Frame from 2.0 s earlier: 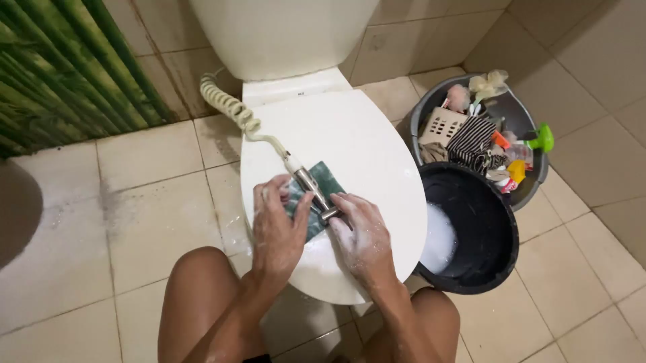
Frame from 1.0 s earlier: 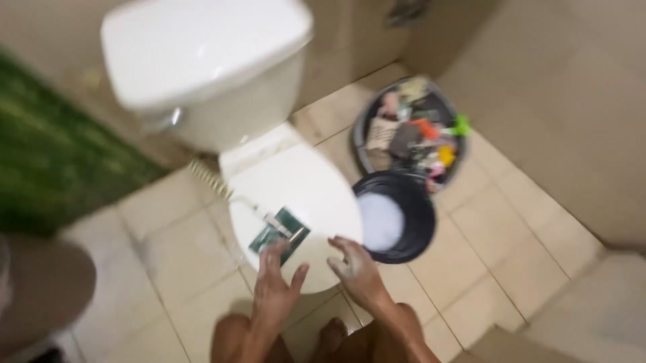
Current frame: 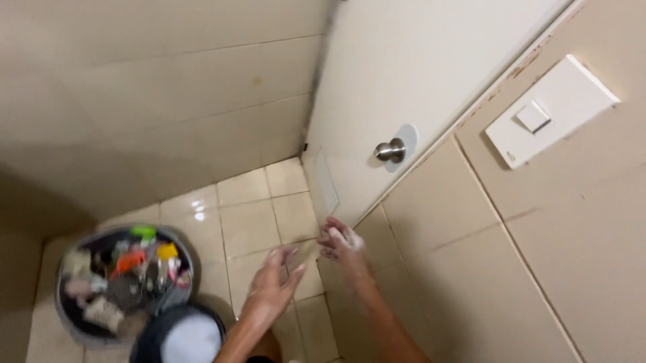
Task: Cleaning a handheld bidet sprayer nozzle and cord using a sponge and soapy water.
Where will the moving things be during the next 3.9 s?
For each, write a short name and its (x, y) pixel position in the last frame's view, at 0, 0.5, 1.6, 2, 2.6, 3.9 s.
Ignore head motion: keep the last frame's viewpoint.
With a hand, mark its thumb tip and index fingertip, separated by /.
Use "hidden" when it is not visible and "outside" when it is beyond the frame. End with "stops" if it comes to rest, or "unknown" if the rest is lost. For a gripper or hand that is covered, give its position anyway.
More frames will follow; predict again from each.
white door with metal knob: (404, 91) (424, 81) (392, 80) (345, 52) (273, 11) hidden
left hand: (303, 266)/(292, 249) (399, 151)/(382, 137) (287, 169)/(294, 181) unknown
right hand: (332, 231)/(329, 221) (369, 188)/(361, 190) (328, 166)/(321, 174) (268, 142)/(263, 152) (336, 108)/(334, 110) (487, 53)/(480, 56)

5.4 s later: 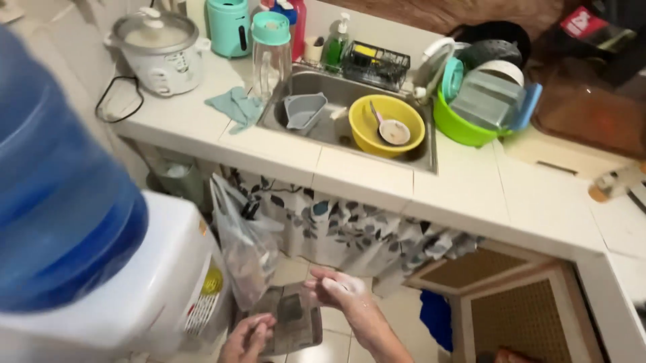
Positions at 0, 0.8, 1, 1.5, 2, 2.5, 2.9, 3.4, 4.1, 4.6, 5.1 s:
steel wool scrubber: (319, 42) (319, 42) (319, 42) (320, 40) (316, 43) (316, 41) (325, 58) (259, 152) outside outside hidden
left hand: (263, 328)/(267, 318) (312, 123)/(316, 125) (319, 97)/(320, 96) (317, 84)/(318, 85) (321, 85)/(323, 87) (319, 77)/(320, 79) (308, 67)/(303, 65) (254, 142)/(249, 141) outside outside unknown
right hand: (327, 281)/(316, 275) (351, 101)/(344, 105) (341, 61)/(336, 63) (315, 24)/(319, 24) (318, 24)/(319, 20) (317, 21)/(321, 22) (333, 25)/(332, 26) (266, 120)/(259, 123) outside unknown

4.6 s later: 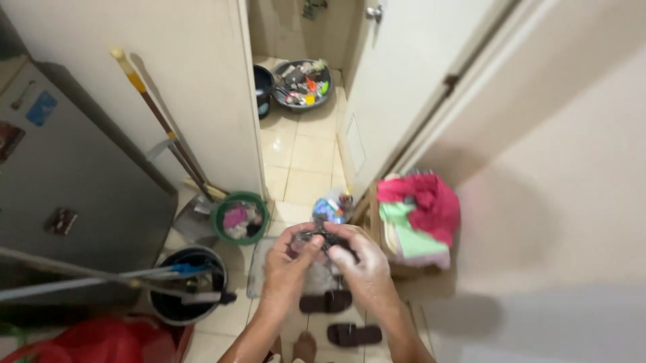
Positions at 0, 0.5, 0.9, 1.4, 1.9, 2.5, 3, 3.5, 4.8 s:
steel wool scrubber: (321, 240) (313, 78) (303, 24) outside outside outside outside outside (225, 89)
black bucket of soapy water: (259, 91) (259, 91) (259, 91) (259, 91) (259, 91) (259, 91) (259, 91) (259, 91) (247, 90)
left hand: (318, 241)/(315, 228) (308, 89)/(315, 88) (305, 32)/(301, 32) outside outside outside outside outside (156, 69)/(159, 75)
right hand: (335, 247)/(333, 228) (318, 81)/(319, 75) (310, 21)/(313, 29) outside outside outside outside outside (223, 93)/(224, 96)

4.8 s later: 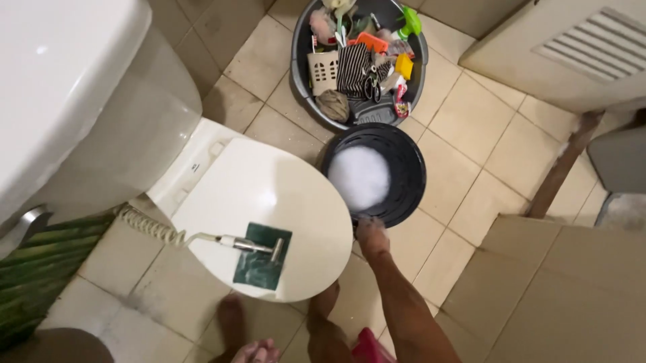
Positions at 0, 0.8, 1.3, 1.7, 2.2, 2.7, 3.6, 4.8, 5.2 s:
chrome bidet sprayer with coiled hose: (252, 246) (252, 246) (252, 246) (242, 237) (252, 270) (198, 248) (170, 248) stops
steel wool scrubber: (363, 221) (268, 334) (263, 318) (259, 307) (255, 296) (244, 291) (177, 300) (186, 288) (181, 288)
black bucket of soapy water: (371, 176) (306, 334) (242, 327) (236, 328) stops
right hand: (361, 227)/(363, 225) (278, 327)/(279, 332) (208, 348)/(215, 337) (212, 334)/(218, 329) (248, 288)/(253, 283) (241, 290)/(245, 288) (173, 299)/(178, 300) (179, 287)/(185, 289) (180, 287)/(185, 288)

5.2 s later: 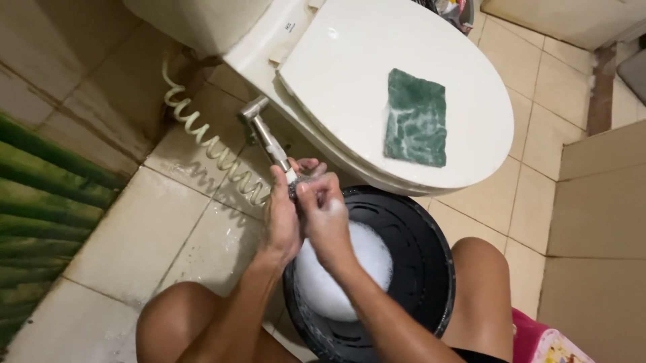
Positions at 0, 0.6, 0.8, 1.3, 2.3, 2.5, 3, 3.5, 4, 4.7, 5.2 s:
chrome bidet sprayer with coiled hose: (268, 138) (272, 141) (272, 136) (269, 143) (254, 140) (256, 138) (252, 139) (254, 134) (252, 136) (253, 131) (246, 137)
steel wool scrubber: (306, 188) (315, 184) (347, 219) (328, 252) (312, 176) (297, 185) (298, 192) (301, 195) (301, 188) (302, 187) (326, 220)
left hand: (269, 167)/(304, 164) (269, 169)/(300, 174) (268, 162)/(302, 169) (268, 163)/(293, 166) (258, 161)/(288, 160) (262, 161)/(290, 161) (259, 163)/(287, 160) (257, 159)/(285, 155) (256, 162)/(286, 158) (257, 158)/(286, 156) (243, 153)/(270, 154)
right hand: (305, 182)/(310, 189) (311, 172)/(314, 181) (332, 213)/(335, 218) (330, 254)/(331, 251) (311, 169)/(308, 170) (290, 183)/(296, 178) (296, 171)/(297, 180) (300, 168)/(295, 175) (300, 166)/(299, 177) (292, 175)/(297, 183) (320, 208)/(327, 212)

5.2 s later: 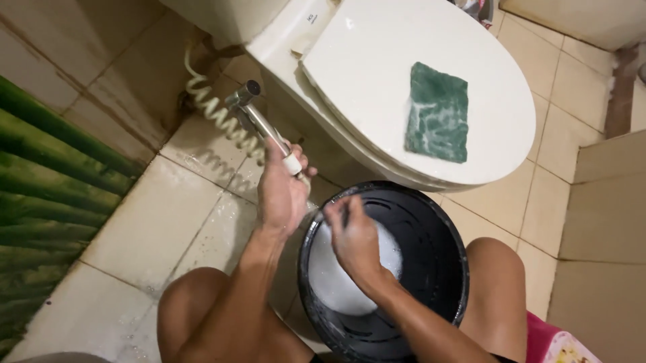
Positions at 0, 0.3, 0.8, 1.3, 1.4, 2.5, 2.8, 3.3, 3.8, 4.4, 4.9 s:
chrome bidet sprayer with coiled hose: (264, 127) (257, 126) (277, 130) (275, 132) (274, 131) (270, 126) (267, 128) (269, 130) (269, 123) (237, 128) (236, 132)
steel wool scrubber: (341, 213) (351, 237) (345, 170) (311, 168) (312, 162) (309, 168) (305, 160) (308, 158) (303, 171) (315, 164) (301, 174)
left hand: (263, 142)/(289, 144) (254, 144)/(280, 144) (269, 146)/(296, 148) (277, 151)/(301, 146) (276, 151)/(300, 146) (268, 146)/(294, 142) (270, 145)/(298, 143) (268, 148)/(299, 142) (267, 143)/(290, 139) (238, 141)/(267, 141) (240, 147)/(272, 149)
right hand: (335, 200)/(342, 205) (340, 242)/(347, 223) (338, 179)/(343, 175) (306, 155)/(309, 156) (306, 149)/(309, 155) (299, 156)/(305, 159) (299, 143)/(307, 156) (304, 138)/(303, 144) (290, 160)/(297, 156) (315, 160)/(315, 153) (288, 163)/(293, 164)

